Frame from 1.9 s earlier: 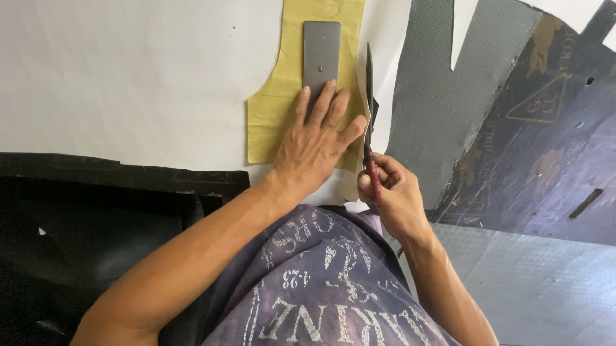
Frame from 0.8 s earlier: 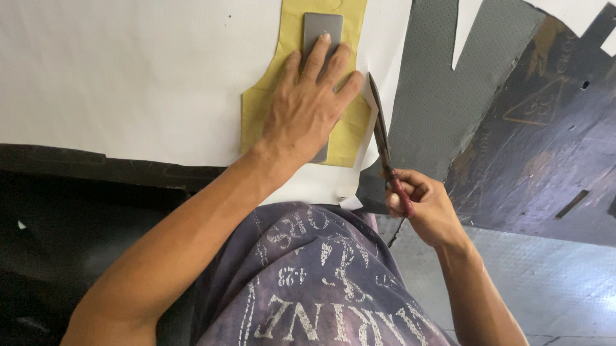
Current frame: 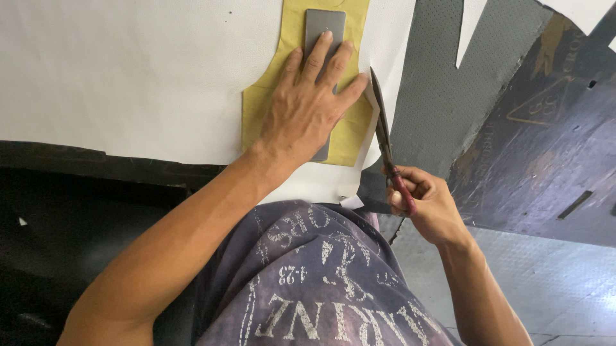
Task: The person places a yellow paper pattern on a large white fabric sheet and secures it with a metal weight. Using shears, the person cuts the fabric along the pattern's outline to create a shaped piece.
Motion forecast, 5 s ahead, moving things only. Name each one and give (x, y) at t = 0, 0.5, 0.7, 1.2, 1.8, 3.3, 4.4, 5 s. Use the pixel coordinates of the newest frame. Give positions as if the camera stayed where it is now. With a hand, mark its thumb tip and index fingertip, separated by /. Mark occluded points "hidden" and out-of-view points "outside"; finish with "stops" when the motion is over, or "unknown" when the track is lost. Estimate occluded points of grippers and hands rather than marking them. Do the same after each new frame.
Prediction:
red-handled shears: (387, 148) (383, 147) (382, 144) (384, 146) (380, 145) (408, 157) (409, 156) (405, 151)
left hand: (341, 104)/(364, 75) (341, 105)/(364, 77) (339, 102)/(363, 76) (340, 103)/(364, 77) (339, 104)/(364, 77) (345, 119)/(367, 102) (343, 120)/(369, 104) (349, 121)/(369, 103)
right hand: (392, 196)/(386, 172) (387, 194)/(381, 173) (382, 191)/(380, 172) (384, 192)/(382, 172) (377, 193)/(377, 173) (422, 203)/(415, 175) (423, 198)/(419, 175) (422, 195)/(415, 170)

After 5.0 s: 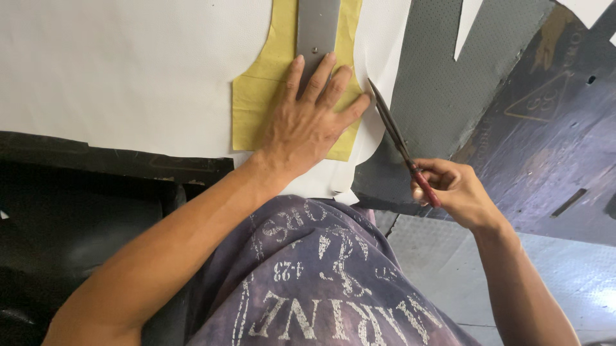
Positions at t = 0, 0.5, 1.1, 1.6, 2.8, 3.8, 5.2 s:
red-handled shears: (400, 146) (401, 146) (397, 143) (395, 144) (377, 135) (356, 130) (317, 87)
left hand: (345, 115)/(366, 97) (342, 115)/(367, 97) (346, 120)/(360, 87) (347, 120)/(360, 89) (347, 126)/(359, 90) (338, 127)/(348, 99) (294, 47)/(298, 20)
right hand: (416, 190)/(410, 165) (417, 192)/(411, 165) (409, 189)/(404, 164) (402, 190)/(399, 165) (375, 185)/(376, 161) (339, 179)/(351, 159) (297, 139)/(307, 124)

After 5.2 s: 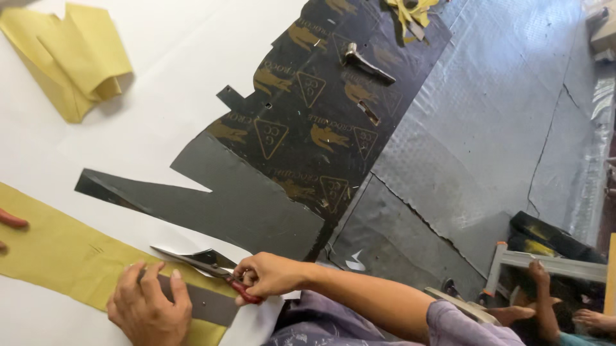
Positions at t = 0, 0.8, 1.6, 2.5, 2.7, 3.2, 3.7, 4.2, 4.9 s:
red-handled shears: (210, 269) (213, 258) (223, 255) (221, 250) (222, 250) (224, 251) (224, 250) (222, 250) (248, 244)
left hand: (176, 275)/(158, 266) (182, 256)/(160, 237) (196, 247)/(173, 233) (196, 246)/(172, 232) (195, 245)/(171, 231) (196, 246)/(174, 232) (198, 244)/(174, 229) (197, 248)/(176, 229) (132, 224)/(102, 214)
right hand: (238, 304)/(237, 285) (241, 287)/(240, 273) (261, 270)/(257, 266) (261, 265)/(257, 264) (262, 263)/(258, 262) (261, 264)/(258, 264) (259, 263)/(257, 262) (257, 267)/(253, 262) (268, 273)/(266, 253)

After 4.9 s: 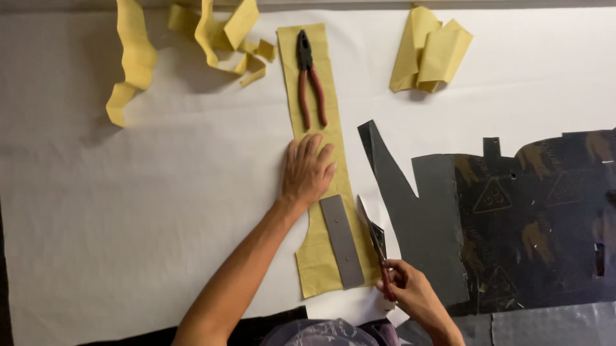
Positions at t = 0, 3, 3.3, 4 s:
right hand: (376, 281)/(381, 266) (373, 300)/(385, 281) (373, 301)/(385, 282) (371, 296)/(386, 275)

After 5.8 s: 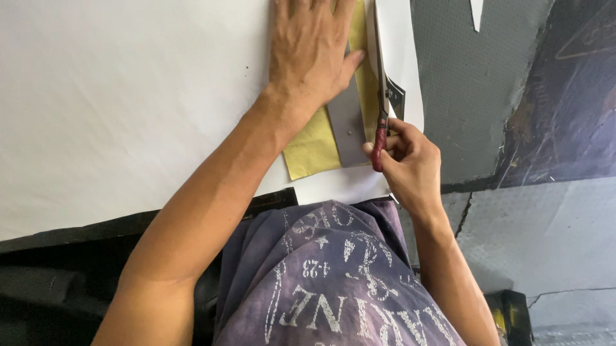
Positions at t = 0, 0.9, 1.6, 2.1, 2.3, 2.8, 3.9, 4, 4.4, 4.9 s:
red-handled shears: (382, 91) (380, 54) (379, 38) (378, 15) (379, 4) outside outside outside outside outside
right hand: (366, 145)/(381, 123) (362, 112)/(378, 89) (360, 98)/(372, 77) (358, 82)/(370, 61) (359, 71)/(371, 51) (359, 48)/(368, 29) outside outside outside outside

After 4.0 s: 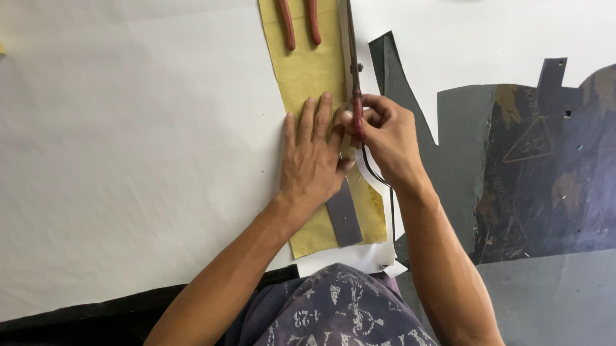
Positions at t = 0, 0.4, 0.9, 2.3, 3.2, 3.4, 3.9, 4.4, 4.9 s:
red-handled shears: (354, 68) (354, 54) (350, 21) outside outside (398, 108) (438, 246) (459, 224) (451, 229)
left hand: (352, 161)/(340, 108) (351, 164)/(341, 109) (352, 162)/(339, 105) (353, 161)/(340, 106) (352, 160)/(341, 104) (356, 156)/(344, 105) (384, 273)/(371, 256) (394, 269)/(377, 262) (394, 254)/(389, 256)
right hand: (345, 115)/(351, 103) (344, 102)/(347, 92) (342, 68)/(342, 63) outside (347, 1)/(345, 11) (396, 113)/(389, 116) (464, 288)/(449, 264) (507, 257)/(479, 230) (500, 257)/(465, 228)

